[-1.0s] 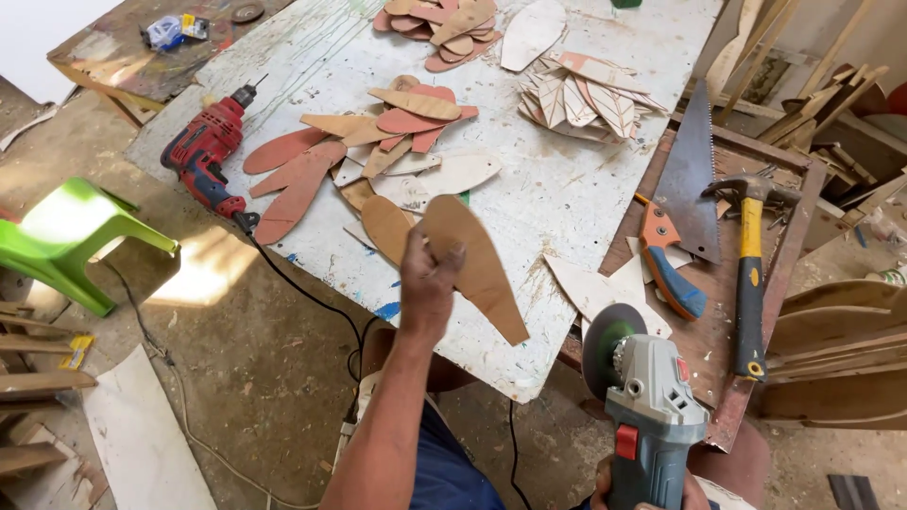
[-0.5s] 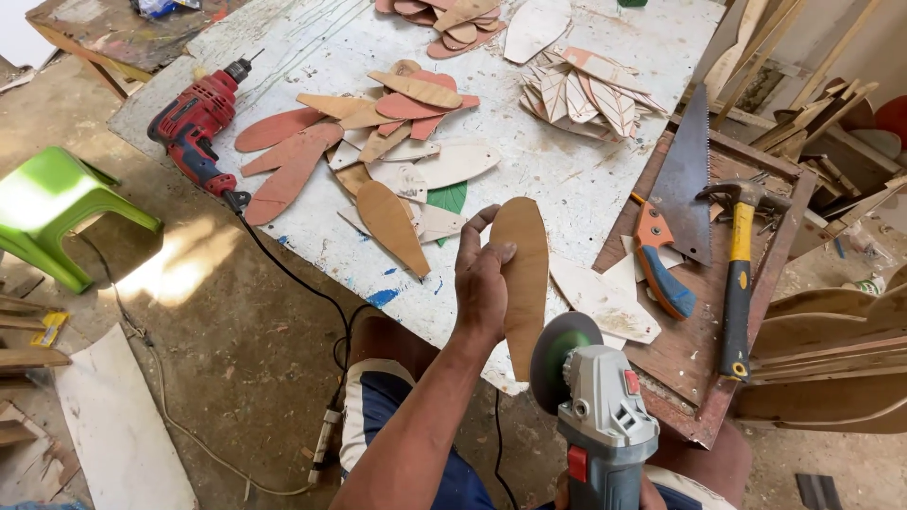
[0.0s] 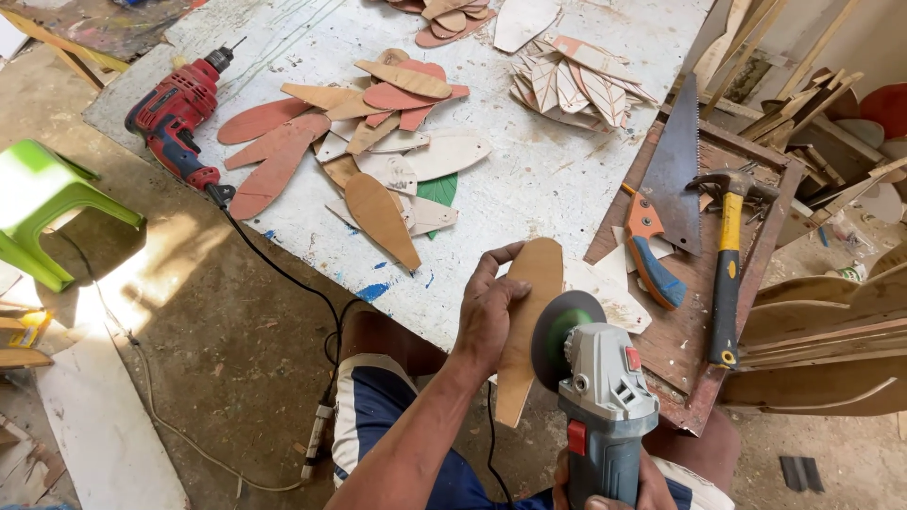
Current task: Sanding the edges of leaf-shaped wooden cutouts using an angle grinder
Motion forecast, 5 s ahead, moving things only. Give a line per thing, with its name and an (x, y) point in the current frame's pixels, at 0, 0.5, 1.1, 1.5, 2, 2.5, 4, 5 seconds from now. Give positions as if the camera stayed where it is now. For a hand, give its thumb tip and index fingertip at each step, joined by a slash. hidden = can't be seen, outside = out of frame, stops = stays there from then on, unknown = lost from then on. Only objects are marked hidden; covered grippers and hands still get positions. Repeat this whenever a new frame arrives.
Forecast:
tan leaf-shaped wooden cutout: (524, 326) (509, 369) (487, 374) (483, 385) (480, 422) (471, 412) (504, 360) (494, 269)
gray and teal angle grinder: (601, 394) (614, 393) (643, 401) (627, 412) (623, 421) (612, 434) (581, 401) hidden
left hand: (522, 285)/(529, 253) (522, 336)/(541, 299) (503, 352)/(516, 326) (504, 367)/(519, 346) (498, 418)/(511, 398) (496, 405)/(506, 388) (509, 315)/(516, 311) (469, 231)/(474, 227)
right hand: (589, 491)/(576, 433) (608, 497)/(577, 446) (653, 501)/(605, 430) outside/(585, 446) outside outside/(584, 471) (501, 395)/(489, 376) unknown

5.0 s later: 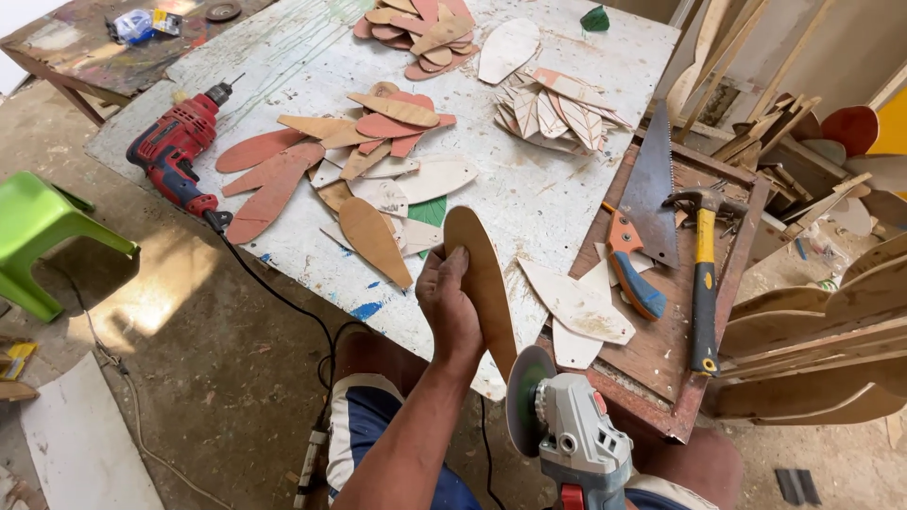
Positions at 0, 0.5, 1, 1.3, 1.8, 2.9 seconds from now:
tan leaf-shaped wooden cutout: (483, 288) (463, 275) (477, 300) (491, 299) (499, 356) (483, 376)
gray and teal angle grinder: hidden hidden (615, 421) (583, 421) (591, 414) (600, 416)
left hand: (458, 251)/(464, 247) (446, 235)/(445, 218) (465, 265)/(445, 232) (473, 261)/(461, 226) (497, 306)/(496, 267) (491, 367)/(496, 355)

